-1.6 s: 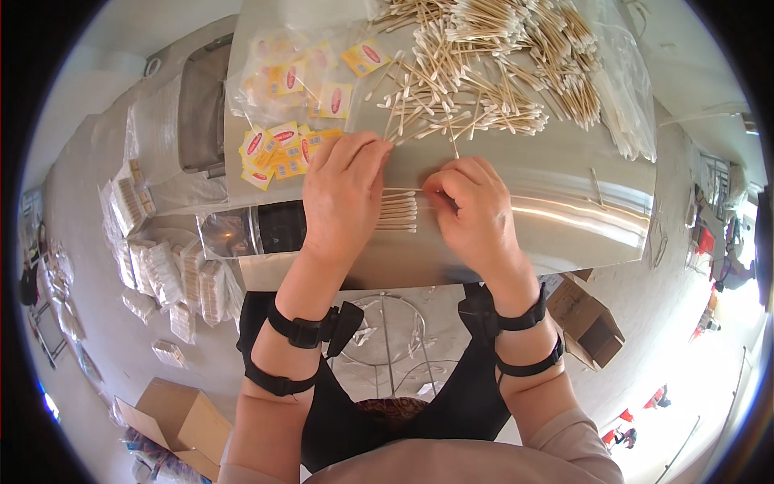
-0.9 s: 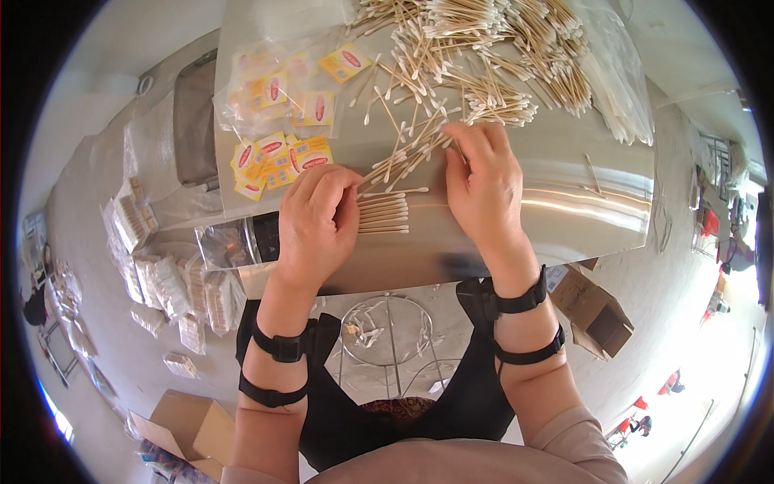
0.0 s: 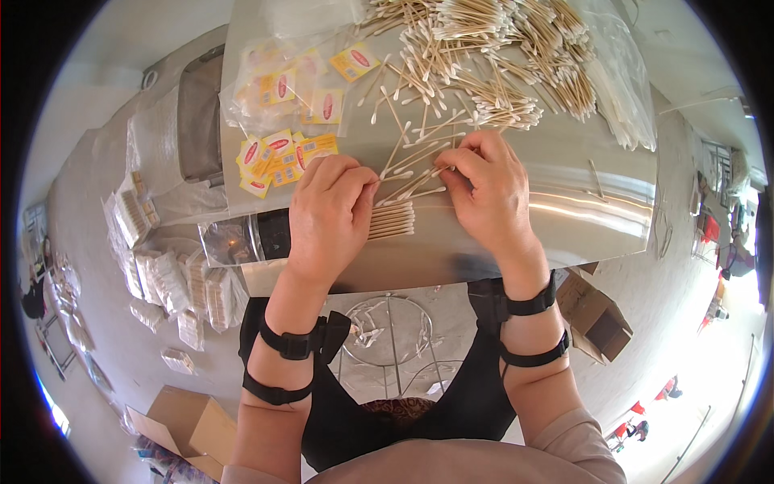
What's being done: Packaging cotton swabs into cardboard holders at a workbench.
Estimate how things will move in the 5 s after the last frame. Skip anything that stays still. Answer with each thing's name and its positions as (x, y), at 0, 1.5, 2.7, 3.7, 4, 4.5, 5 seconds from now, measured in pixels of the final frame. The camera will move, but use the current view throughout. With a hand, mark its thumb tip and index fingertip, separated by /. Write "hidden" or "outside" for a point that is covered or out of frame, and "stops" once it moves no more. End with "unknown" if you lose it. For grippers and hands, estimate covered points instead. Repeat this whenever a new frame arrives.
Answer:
single cotton swab: (395, 149) (395, 149) (395, 149) (392, 146) (398, 161) (388, 163) (379, 189)
small bunch of cotton swabs: (417, 169) (412, 169) (403, 185) (386, 195) hidden hidden hidden
left hand: (370, 183)/(368, 178) (365, 187)/(362, 182) (366, 194)/(365, 188) (369, 174)/(365, 166) (363, 173)/(363, 168) (353, 175)/(352, 172) (343, 194)/(339, 187)
right hand: (449, 171)/(444, 163) (422, 201)/(425, 199) (435, 168)/(431, 160) (412, 188)/(407, 185) (417, 190)/(408, 183) (410, 191)/(414, 187) (441, 203)/(446, 195)

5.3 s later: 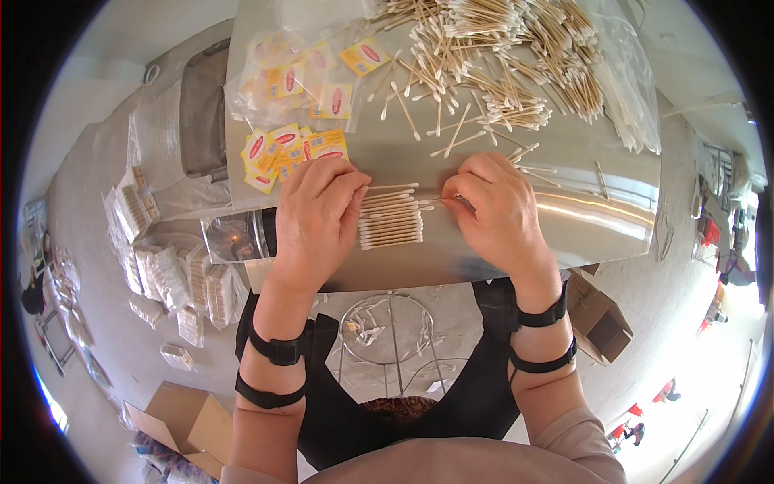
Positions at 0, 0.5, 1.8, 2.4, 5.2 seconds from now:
row of cotton swabs: (391, 220) (393, 219) (373, 218) (336, 220) (350, 220)
left hand: (359, 187)/(361, 178) (375, 196)/(382, 178) (299, 205)/(339, 147) (259, 203)/(300, 153) unknown
right hand: (455, 196)/(458, 196) (448, 182)/(446, 172) (406, 203)/(393, 168) (368, 207)/(355, 169) (375, 219)/(369, 209)

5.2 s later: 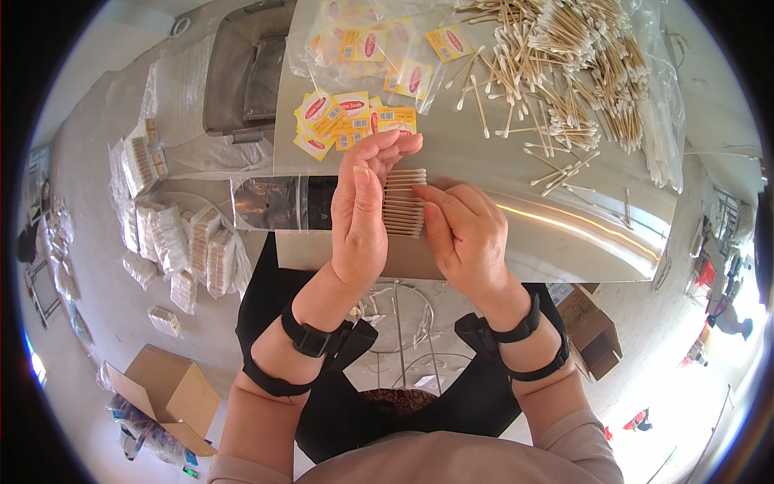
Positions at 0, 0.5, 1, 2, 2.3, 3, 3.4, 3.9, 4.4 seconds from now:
row of cotton swabs: (398, 203) (398, 203) (396, 206) (398, 209) (398, 208) (361, 198) (357, 200) (348, 201) (339, 201)
pair of cotton swabs: (403, 174) (403, 174) (401, 177) (438, 167) (512, 154) stops
right hand: (425, 206)/(421, 195) (422, 204)/(420, 194) (417, 197)/(415, 184) (465, 202)/(464, 185) (431, 226)/(447, 173) (378, 224)/(383, 164) (371, 228)/(375, 166) unknown

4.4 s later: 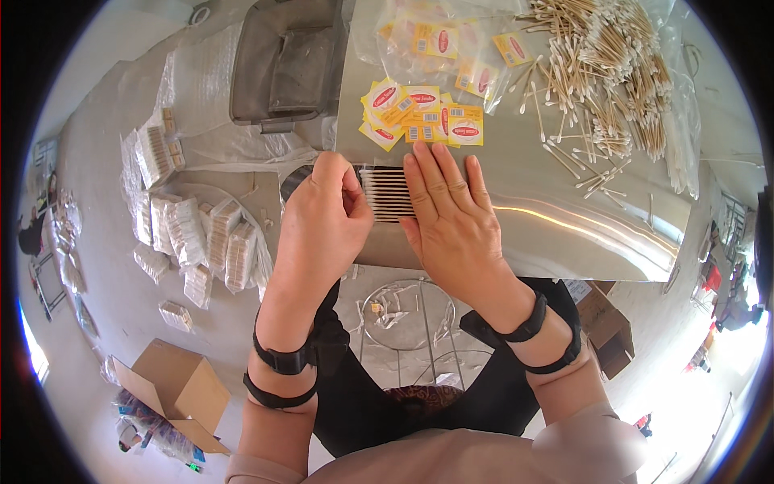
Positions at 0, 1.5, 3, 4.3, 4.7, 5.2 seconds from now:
row of cotton swabs: (392, 195) (366, 195) (367, 190) (364, 196) (362, 196) hidden
small clear plastic bag: (341, 188) (334, 199) hidden (320, 195) (307, 200) hidden
yellow paper label: (464, 126) (464, 126) (464, 126) (472, 143) (452, 156) (393, 185)
left hand: (354, 195)/(343, 184) (265, 165)/(320, 105) unknown
right hand: (406, 221)/(412, 161) (371, 247)/(409, 172) (372, 245)/(405, 168) (466, 152)/(481, 121) (448, 158)/(455, 135) (410, 185)/(413, 169)

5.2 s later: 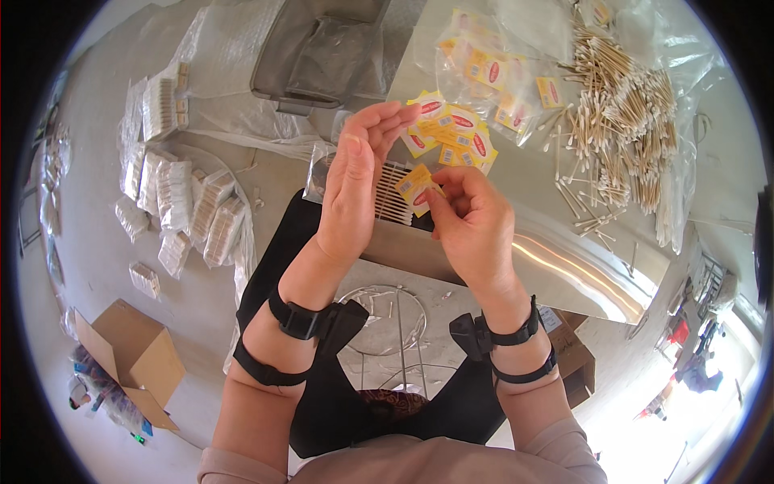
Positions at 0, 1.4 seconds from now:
yellow paper label: (418, 190) (381, 195)
right hand: (429, 194)/(435, 179) (397, 192)/(411, 187)

